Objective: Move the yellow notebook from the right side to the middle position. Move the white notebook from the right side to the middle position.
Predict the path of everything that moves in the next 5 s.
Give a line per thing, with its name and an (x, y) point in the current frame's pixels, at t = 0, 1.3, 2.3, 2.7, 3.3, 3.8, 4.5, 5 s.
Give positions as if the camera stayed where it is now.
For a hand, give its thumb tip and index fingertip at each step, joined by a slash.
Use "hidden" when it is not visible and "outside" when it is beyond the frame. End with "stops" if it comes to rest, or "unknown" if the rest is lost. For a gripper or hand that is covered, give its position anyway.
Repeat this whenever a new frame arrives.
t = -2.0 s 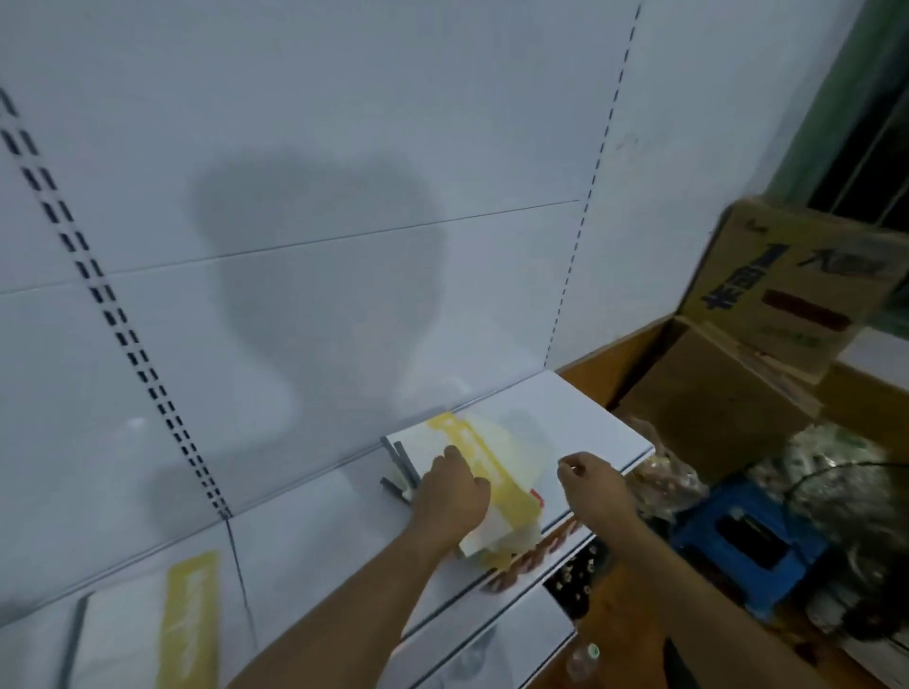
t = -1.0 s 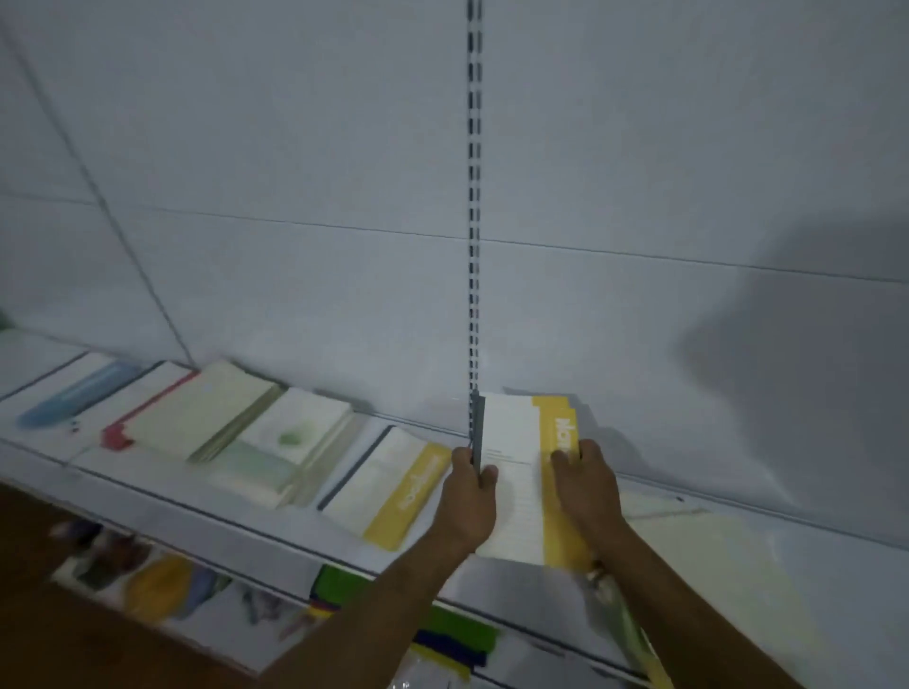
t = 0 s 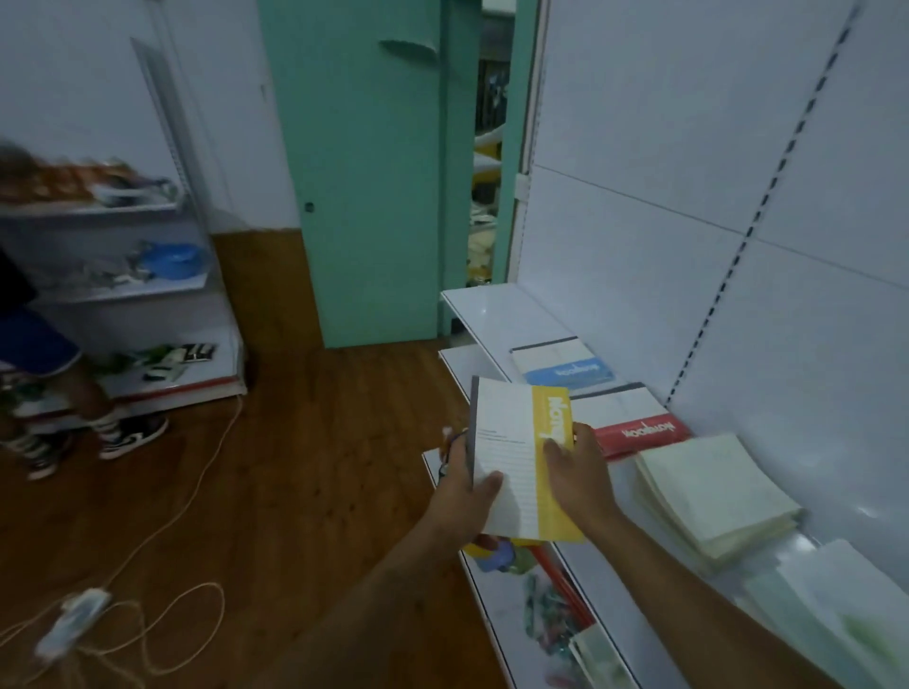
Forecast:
white notebook with yellow stripe: (524, 457) outside outside stops
left hand: (498, 466)/(477, 427) outside unknown
right hand: (549, 440)/(561, 430) outside unknown

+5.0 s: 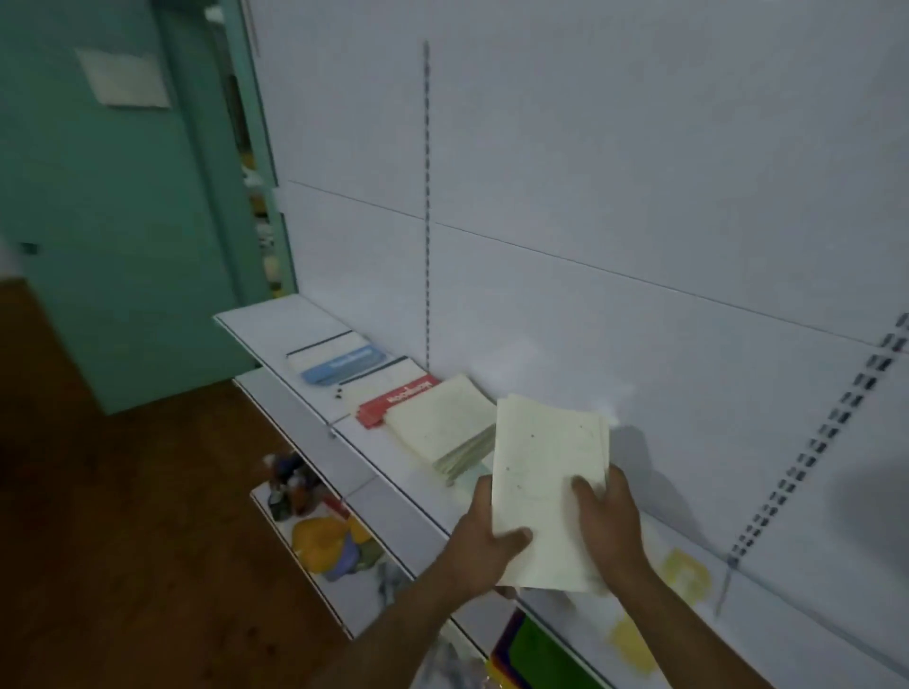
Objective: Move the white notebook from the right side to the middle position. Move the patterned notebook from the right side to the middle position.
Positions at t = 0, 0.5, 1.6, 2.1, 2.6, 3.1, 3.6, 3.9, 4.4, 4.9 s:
plain cream-white notebook: (550, 490) (332, 417) (353, 351) (456, 414) (464, 443) (463, 447) (456, 436) (460, 417) stops
left hand: (536, 523)/(510, 473) (281, 426)/(271, 411) (314, 331)/(309, 324) (405, 374)/(411, 364) (423, 409)/(427, 383) (422, 412)/(435, 387) (468, 395)/(474, 378) (535, 542)/(544, 536) outside outside
right hand: (574, 477)/(584, 464) (333, 388)/(345, 381) (353, 323)/(369, 318) (435, 386)/(459, 376) (448, 420)/(490, 419) (450, 419)/(467, 417) (475, 419)/(501, 420) (594, 604)/(622, 627) unknown

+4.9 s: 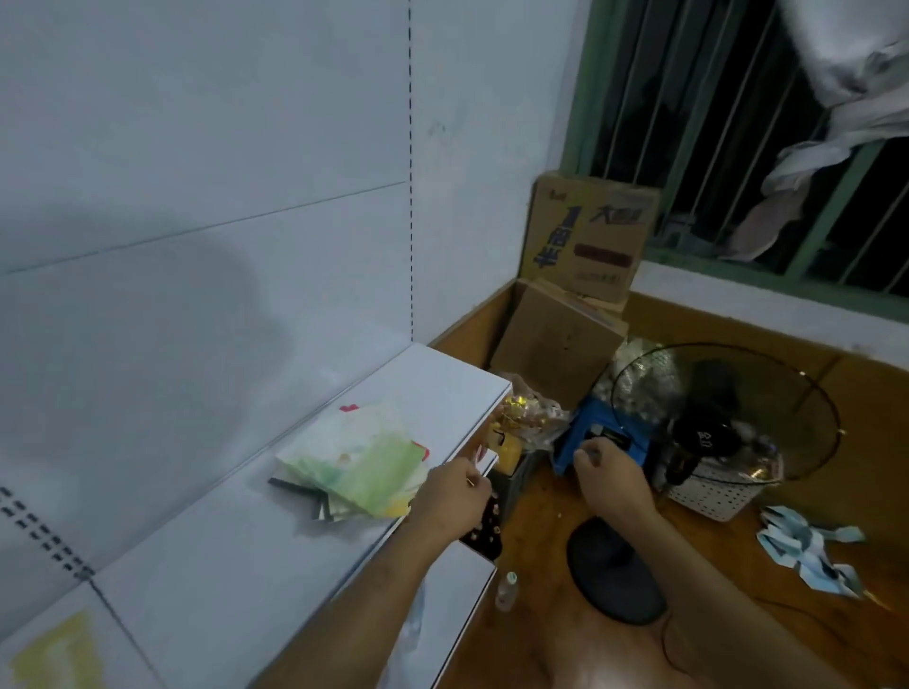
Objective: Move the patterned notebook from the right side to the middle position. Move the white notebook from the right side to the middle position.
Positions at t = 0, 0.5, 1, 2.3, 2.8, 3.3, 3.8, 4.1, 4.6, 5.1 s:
green patterned notebook: (355, 459) (355, 459) (359, 460) hidden hidden outside outside outside outside outside
left hand: (485, 476)/(482, 485) (361, 427)/(338, 434) (353, 470)/(329, 487) unknown
right hand: (577, 446)/(577, 445) (408, 398)/(407, 397) (366, 440)/(376, 430) unknown

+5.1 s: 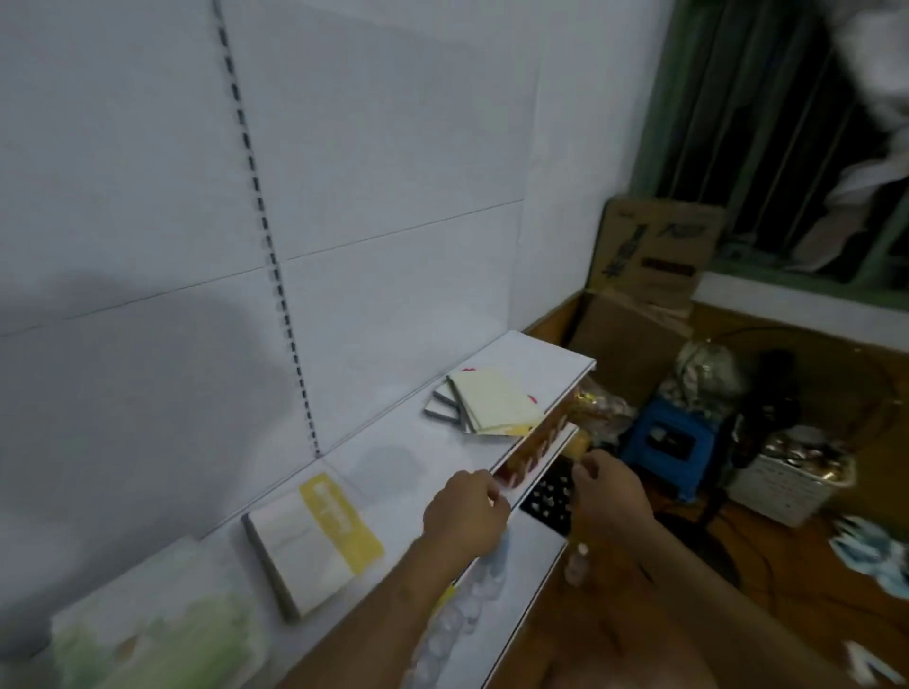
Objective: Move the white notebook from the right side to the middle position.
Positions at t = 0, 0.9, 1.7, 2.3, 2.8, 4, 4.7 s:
plain cream-white notebook: (497, 399) (497, 399) (513, 397) (532, 402) (541, 395) outside outside
left hand: (504, 491)/(496, 495) (550, 399)/(539, 398) (520, 401)/(475, 401) (538, 404)/(501, 405) (548, 392)/(522, 392) outside unknown
right hand: (577, 464)/(575, 475) (606, 393)/(606, 401) (531, 401)/(531, 405) (554, 402)/(553, 400) (556, 391)/(558, 397) outside outside

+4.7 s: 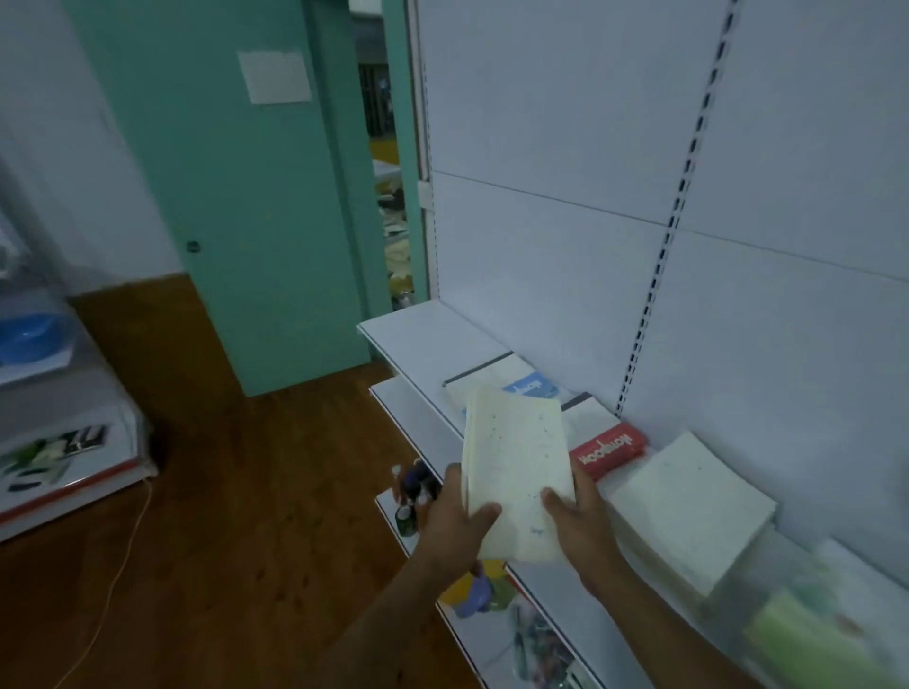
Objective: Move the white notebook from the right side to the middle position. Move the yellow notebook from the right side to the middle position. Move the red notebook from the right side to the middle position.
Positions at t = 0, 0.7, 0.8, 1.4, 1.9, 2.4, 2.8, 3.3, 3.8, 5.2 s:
plain cream-white notebook: (517, 473) (695, 507) (691, 503) (682, 501) stops
left hand: (497, 499)/(478, 471) (671, 492)/(651, 450) (667, 490)/(654, 457) outside/(908, 679) unknown
right hand: (544, 489)/(554, 454) (715, 528)/(756, 523) (705, 525)/(748, 518) outside unknown

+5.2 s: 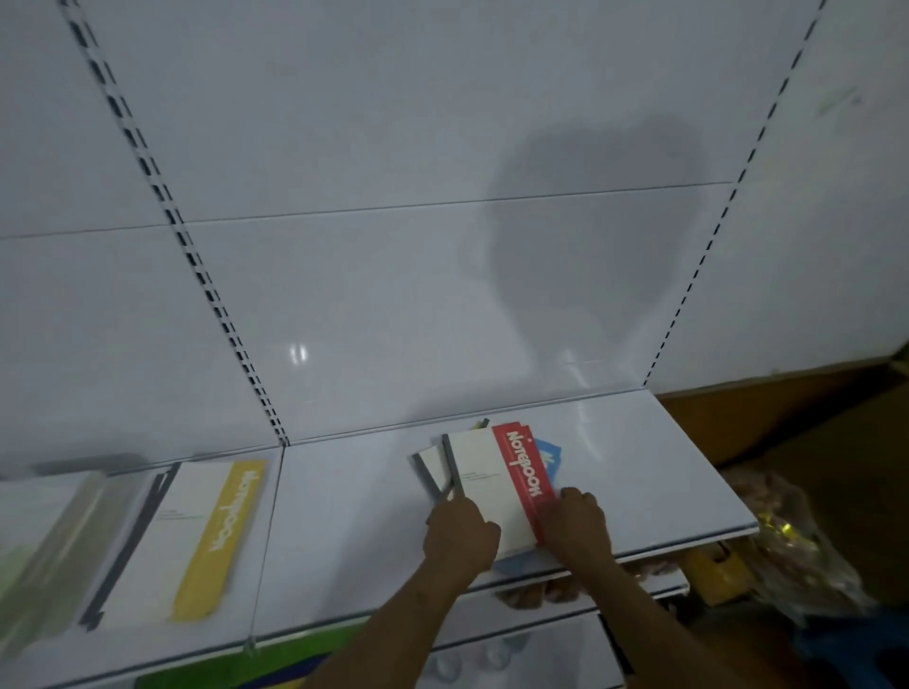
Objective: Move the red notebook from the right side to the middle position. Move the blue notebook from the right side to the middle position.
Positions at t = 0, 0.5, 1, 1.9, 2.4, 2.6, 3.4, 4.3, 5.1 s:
white notebook with red stripe: (500, 486) (494, 473) (29, 583) hidden outside outside outside outside hidden
left hand: (490, 518)/(480, 500) (488, 507)/(472, 505) outside unknown
right hand: (536, 496)/(555, 503) (521, 481)/(530, 487) (99, 574)/(103, 573) unknown

